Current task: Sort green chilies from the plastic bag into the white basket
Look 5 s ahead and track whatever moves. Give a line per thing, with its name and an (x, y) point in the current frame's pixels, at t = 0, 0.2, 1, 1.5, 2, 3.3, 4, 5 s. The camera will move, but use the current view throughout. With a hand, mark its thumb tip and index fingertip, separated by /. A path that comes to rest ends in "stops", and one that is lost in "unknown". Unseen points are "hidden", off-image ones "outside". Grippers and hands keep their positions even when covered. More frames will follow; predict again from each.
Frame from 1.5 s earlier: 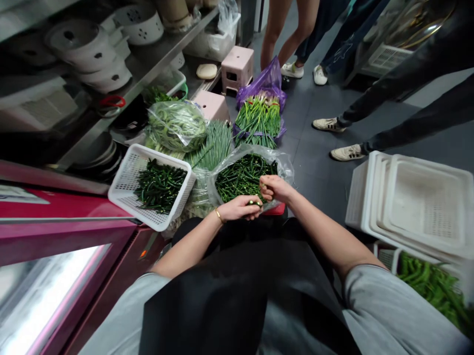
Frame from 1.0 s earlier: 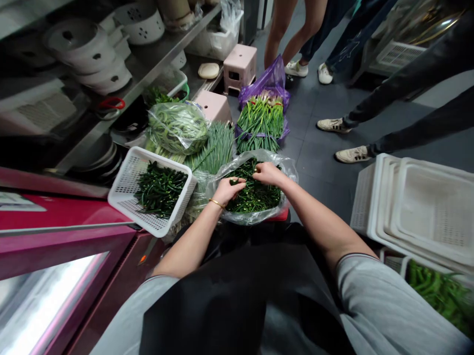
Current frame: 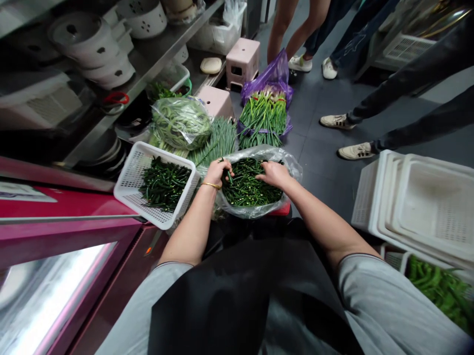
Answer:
handful of green chilies: (226, 174) (233, 170) (232, 185) (243, 170) (241, 195) (222, 161) (227, 173) (242, 178)
left hand: (236, 169)/(234, 167) (240, 174)/(238, 170) (242, 175)/(235, 178) (255, 176)/(247, 173) (251, 185)/(244, 189) (231, 164)/(227, 160) (242, 170)/(232, 174) (253, 180)/(250, 175)
right hand: (253, 176)/(259, 171) (244, 174)/(247, 175) (267, 174)/(267, 175) (253, 166)/(254, 167) (249, 177)/(248, 178) (257, 182)/(250, 182) (249, 176)/(251, 173) (257, 186)/(259, 193)

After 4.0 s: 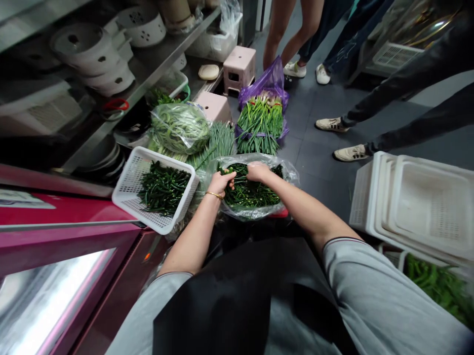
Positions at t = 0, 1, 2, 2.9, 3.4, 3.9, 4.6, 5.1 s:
handful of green chilies: (226, 176) (240, 180) (239, 196) (222, 182) (236, 174) (171, 179) hidden hidden
left hand: (240, 172)/(231, 177) (251, 181)/(248, 177) (246, 183)/(244, 186) (228, 176)/(227, 176) (249, 180)/(242, 177) (188, 174)/(179, 170) (238, 179)/(240, 178) (250, 175)/(252, 172)
right hand: (247, 178)/(249, 175) (256, 188)/(258, 195) (251, 195)/(246, 192) (245, 185)/(247, 184) (240, 172)/(245, 175) (254, 178)/(256, 170) (264, 191)/(263, 187) (251, 171)/(254, 172)

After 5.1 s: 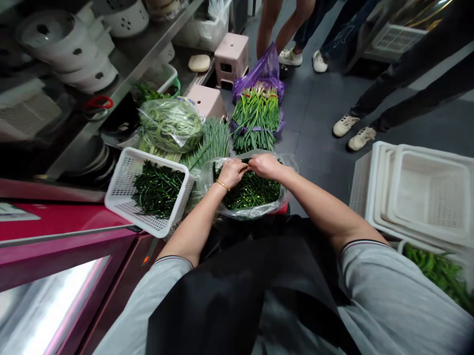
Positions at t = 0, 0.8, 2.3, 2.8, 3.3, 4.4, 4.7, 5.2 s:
handful of green chilies: (244, 168) (246, 170) (232, 174) (225, 186) (228, 176) (234, 174) (237, 177) (231, 182)
left hand: (247, 172)/(249, 170) (248, 167)/(247, 172) (245, 175)/(236, 177) (235, 177)/(232, 178) (237, 173)/(235, 179) (240, 176)/(236, 174) (239, 176)/(239, 171) (237, 172)/(238, 176)
right hand: (248, 168)/(251, 169) (251, 166)/(251, 166) (233, 166)/(232, 167) (243, 171)/(247, 169) (242, 185)/(245, 182) (248, 177)/(251, 173) (245, 180)/(247, 177) (239, 185)/(237, 179)

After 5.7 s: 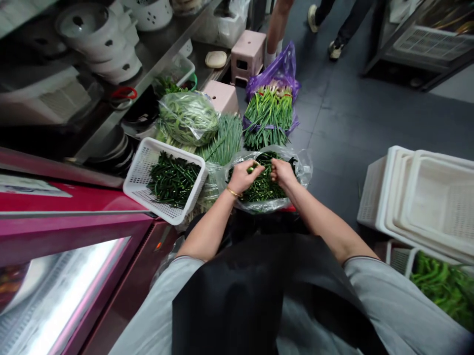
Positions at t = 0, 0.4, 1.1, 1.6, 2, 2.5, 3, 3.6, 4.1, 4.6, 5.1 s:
handful of green chilies: (252, 171) (240, 171) (257, 171) (257, 176) (249, 173) (258, 177) (249, 190) (250, 173) (238, 170) (236, 169) (242, 170)
left hand: (262, 166)/(255, 170) (254, 170)/(249, 172) (269, 181)/(257, 180) (266, 182)/(264, 176) (259, 175)/(254, 176) (267, 184)/(261, 181) (265, 188)/(260, 187) (260, 173)/(255, 169) (249, 173)/(248, 173) (243, 173)/(241, 170) (254, 171)/(250, 170)
right hand: (269, 158)/(273, 167) (256, 175)/(255, 170) (258, 174)/(269, 181) (280, 183)/(285, 185) (270, 169)/(275, 178) (263, 172)/(265, 177) (265, 160)/(267, 158) (258, 181)/(265, 185) (265, 157)/(265, 157) (259, 178)/(257, 177) (251, 180)/(257, 185)

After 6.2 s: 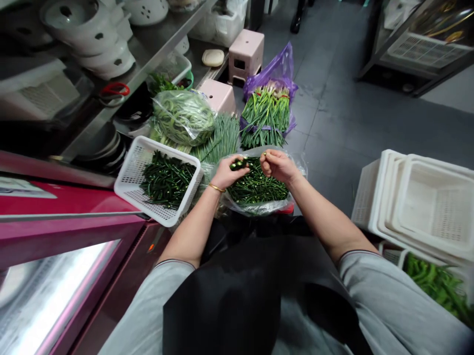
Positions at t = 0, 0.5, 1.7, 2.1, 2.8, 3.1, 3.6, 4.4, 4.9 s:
handful of green chilies: (238, 166) (226, 165) hidden hidden hidden hidden hidden hidden hidden
handful of green chilies: hidden hidden hidden (249, 160) (239, 170) (219, 170) (236, 168) (246, 172) (241, 172)
left hand: (248, 169)/(245, 164) (240, 170)/(237, 164) (261, 179)/(258, 176) (262, 168)/(255, 171) (248, 176)/(244, 174) (231, 167)/(226, 173) (244, 171)/(239, 175) (253, 181)/(250, 180) (249, 177)/(243, 180)
right hand: (258, 159)/(252, 167) (244, 173)/(245, 172) (259, 163)/(269, 167) (257, 157)/(259, 160) (247, 166)/(246, 168) (234, 179)/(236, 175) (248, 167)/(250, 166) (248, 161)/(251, 169) (246, 171)/(248, 173)

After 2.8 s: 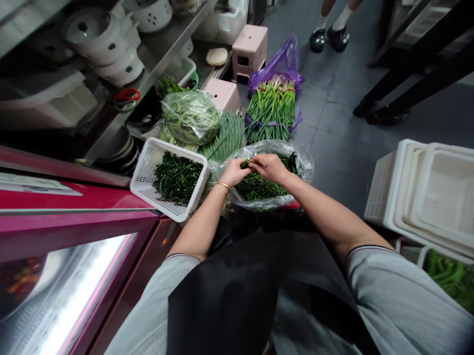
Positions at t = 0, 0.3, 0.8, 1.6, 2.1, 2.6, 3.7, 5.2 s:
handful of green chilies: (245, 165) (225, 165) (241, 163) (251, 167) (247, 167) (241, 172) (238, 165) (231, 170)
left hand: (253, 170)/(250, 169) (237, 162)/(232, 168) (250, 166)/(245, 170) (259, 176)/(256, 175) (255, 171)/(249, 174) (250, 178)/(248, 180) (247, 168)/(246, 169) (242, 170)/(239, 173)
right hand: (253, 161)/(252, 162) (241, 174)/(242, 171) (254, 161)/(256, 161) (254, 155)/(256, 164) (252, 165)/(254, 168) (257, 170)/(256, 169) (254, 167)/(256, 169) (240, 184)/(240, 180)

